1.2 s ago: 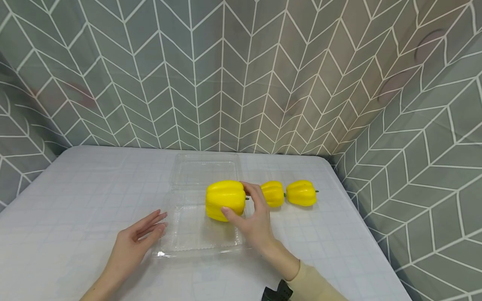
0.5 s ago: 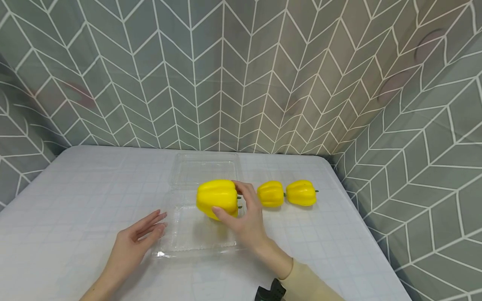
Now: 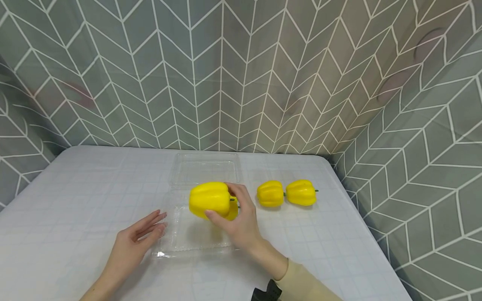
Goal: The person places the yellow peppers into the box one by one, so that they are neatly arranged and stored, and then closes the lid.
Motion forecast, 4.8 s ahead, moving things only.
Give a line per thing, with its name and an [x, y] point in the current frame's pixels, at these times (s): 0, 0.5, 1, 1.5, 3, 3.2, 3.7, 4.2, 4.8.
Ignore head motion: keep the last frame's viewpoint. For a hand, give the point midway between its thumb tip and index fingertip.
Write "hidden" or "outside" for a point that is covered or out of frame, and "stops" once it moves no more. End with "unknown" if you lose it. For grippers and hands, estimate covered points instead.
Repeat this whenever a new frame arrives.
yellow bell pepper: [209, 200] [203, 201] [196, 203] [192, 204] [186, 217] [186, 218] stops
right hand: [211, 200] [204, 201] [197, 202] [193, 203] [184, 218] [184, 219] stops

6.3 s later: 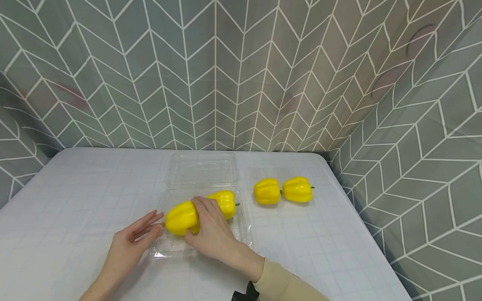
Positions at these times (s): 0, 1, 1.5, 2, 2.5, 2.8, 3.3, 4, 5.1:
right hand: [187, 217] [189, 214] [191, 213] [192, 212] [190, 212] [191, 211] [192, 210] [203, 204] [236, 197]

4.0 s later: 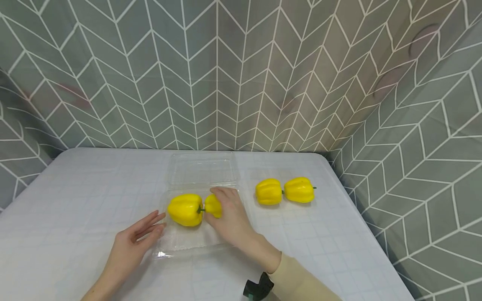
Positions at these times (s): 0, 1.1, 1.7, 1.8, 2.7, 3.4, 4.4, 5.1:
right hand: [205, 204] [238, 197] [248, 196] [250, 195] [265, 187] unknown

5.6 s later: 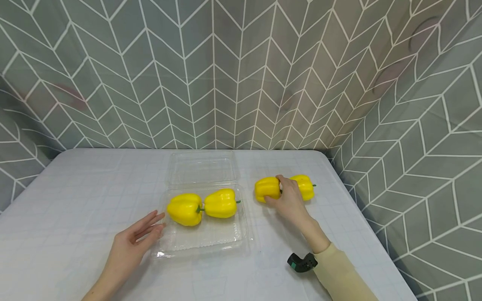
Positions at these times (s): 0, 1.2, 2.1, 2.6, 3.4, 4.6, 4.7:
yellow bell pepper: [267, 190] [267, 190] [268, 190] [267, 190] [268, 186] [258, 186] [258, 186]

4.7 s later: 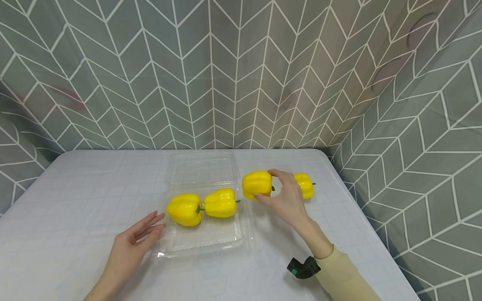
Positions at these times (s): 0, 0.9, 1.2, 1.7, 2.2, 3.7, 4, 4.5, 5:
yellow bell pepper: [257, 185] [254, 186] [252, 188] [248, 189] [245, 192] [232, 197] [229, 199] [217, 203] [207, 209]
right hand: [261, 185] [257, 186] [255, 188] [250, 191] [247, 193] [235, 200] [231, 201] [219, 204] [208, 210]

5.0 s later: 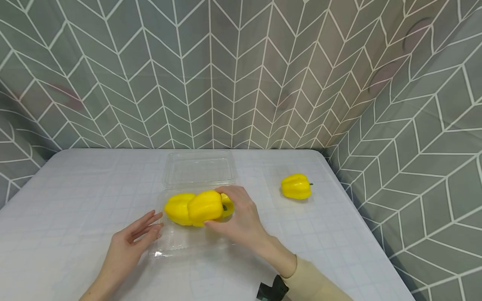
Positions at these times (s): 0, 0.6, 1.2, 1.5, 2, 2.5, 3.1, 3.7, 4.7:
yellow bell pepper: [206, 208] [193, 218] [183, 227] [182, 229] [180, 231] [179, 232] stops
right hand: [207, 209] [195, 220] [185, 229] [182, 230] stops

